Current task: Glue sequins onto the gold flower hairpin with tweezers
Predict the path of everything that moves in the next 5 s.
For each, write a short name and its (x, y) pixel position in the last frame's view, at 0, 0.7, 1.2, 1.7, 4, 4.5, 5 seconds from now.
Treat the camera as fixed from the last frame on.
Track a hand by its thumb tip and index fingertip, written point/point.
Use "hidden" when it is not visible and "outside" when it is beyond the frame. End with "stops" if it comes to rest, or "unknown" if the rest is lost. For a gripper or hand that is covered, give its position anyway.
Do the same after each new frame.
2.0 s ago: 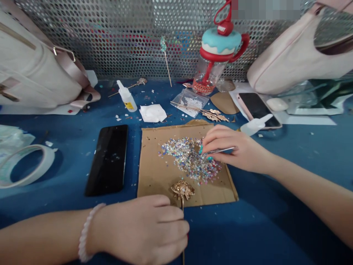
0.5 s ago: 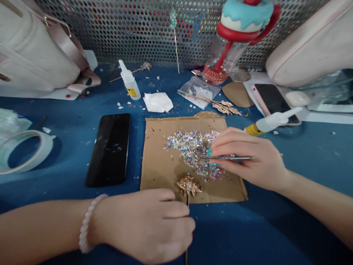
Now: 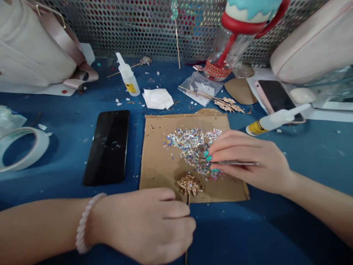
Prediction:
metal tweezers: (231, 163) (234, 207) (229, 208) (227, 212) (231, 218) (225, 213) (231, 214)
left hand: (183, 243)/(177, 239) (184, 239)/(189, 235) (184, 241)/(184, 237) (183, 242)/(188, 237) (183, 241)/(187, 236) (182, 240)/(189, 237) (182, 242)/(184, 237)
right hand: (212, 165)/(212, 165) (221, 194)/(214, 201) (223, 198)/(212, 202) (223, 207)/(209, 205) (223, 205)/(209, 202) (211, 199)/(207, 199) (215, 197)/(212, 198)

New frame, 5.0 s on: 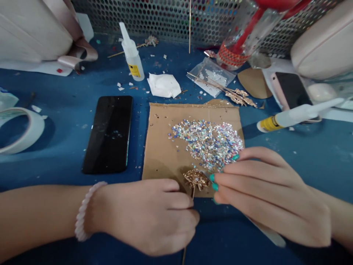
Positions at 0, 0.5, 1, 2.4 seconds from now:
gold flower hairpin: (196, 181) (197, 181) (197, 182) (205, 189)
metal tweezers: (242, 212) (241, 211) (239, 211) (265, 158)
left hand: (186, 236)/(186, 230) (187, 234)/(181, 229) (186, 231)/(181, 227) (185, 228)/(189, 225)
right hand: (226, 194)/(221, 194) (225, 195)/(221, 195) (229, 197)/(221, 195) (288, 135)/(293, 139)

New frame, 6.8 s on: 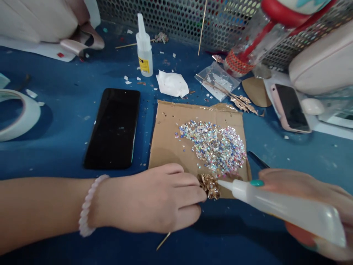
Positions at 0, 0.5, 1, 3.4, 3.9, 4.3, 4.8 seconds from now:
white glue bottle with yellow label: hidden hidden hidden (291, 198) (283, 205) (286, 202) (288, 198)
left hand: (193, 212)/(191, 209) (192, 212)/(191, 209) (191, 212)/(191, 210) (191, 213)/(191, 210) (191, 211)/(191, 210) (195, 217)/(193, 212) (194, 220)/(195, 216)

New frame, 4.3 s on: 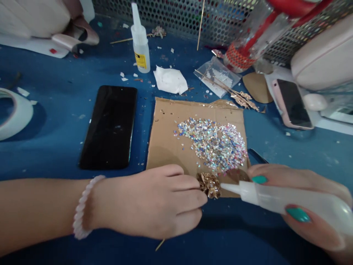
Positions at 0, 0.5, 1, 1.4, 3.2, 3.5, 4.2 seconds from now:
left hand: (195, 217)/(193, 212) (194, 220)/(195, 216) (190, 198)/(203, 188) (192, 197)/(203, 187) (191, 227)/(210, 215) (192, 224)/(210, 216) (184, 250)/(197, 241)

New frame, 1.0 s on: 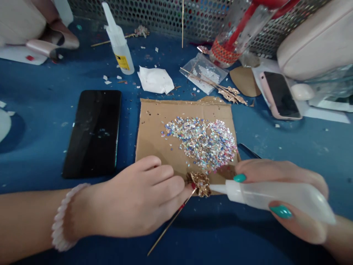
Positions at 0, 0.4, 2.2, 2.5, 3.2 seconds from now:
left hand: (179, 199)/(192, 188) (181, 199)/(193, 186) (181, 229)/(201, 215) (182, 225)/(201, 216) (174, 253)/(188, 242)
right hand: (254, 194)/(247, 186) (258, 196)/(245, 186) (254, 192)/(244, 183) (264, 199)/(243, 183) (250, 192)/(243, 183)

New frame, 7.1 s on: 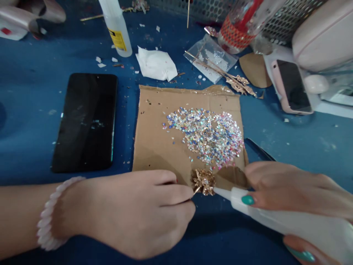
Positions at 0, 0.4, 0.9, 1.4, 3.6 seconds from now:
white glue bottle with yellow label: (290, 222) (288, 211) (285, 212) (283, 212) (280, 233)
right hand: (272, 222)/(253, 204) (270, 210)/(257, 200) unknown

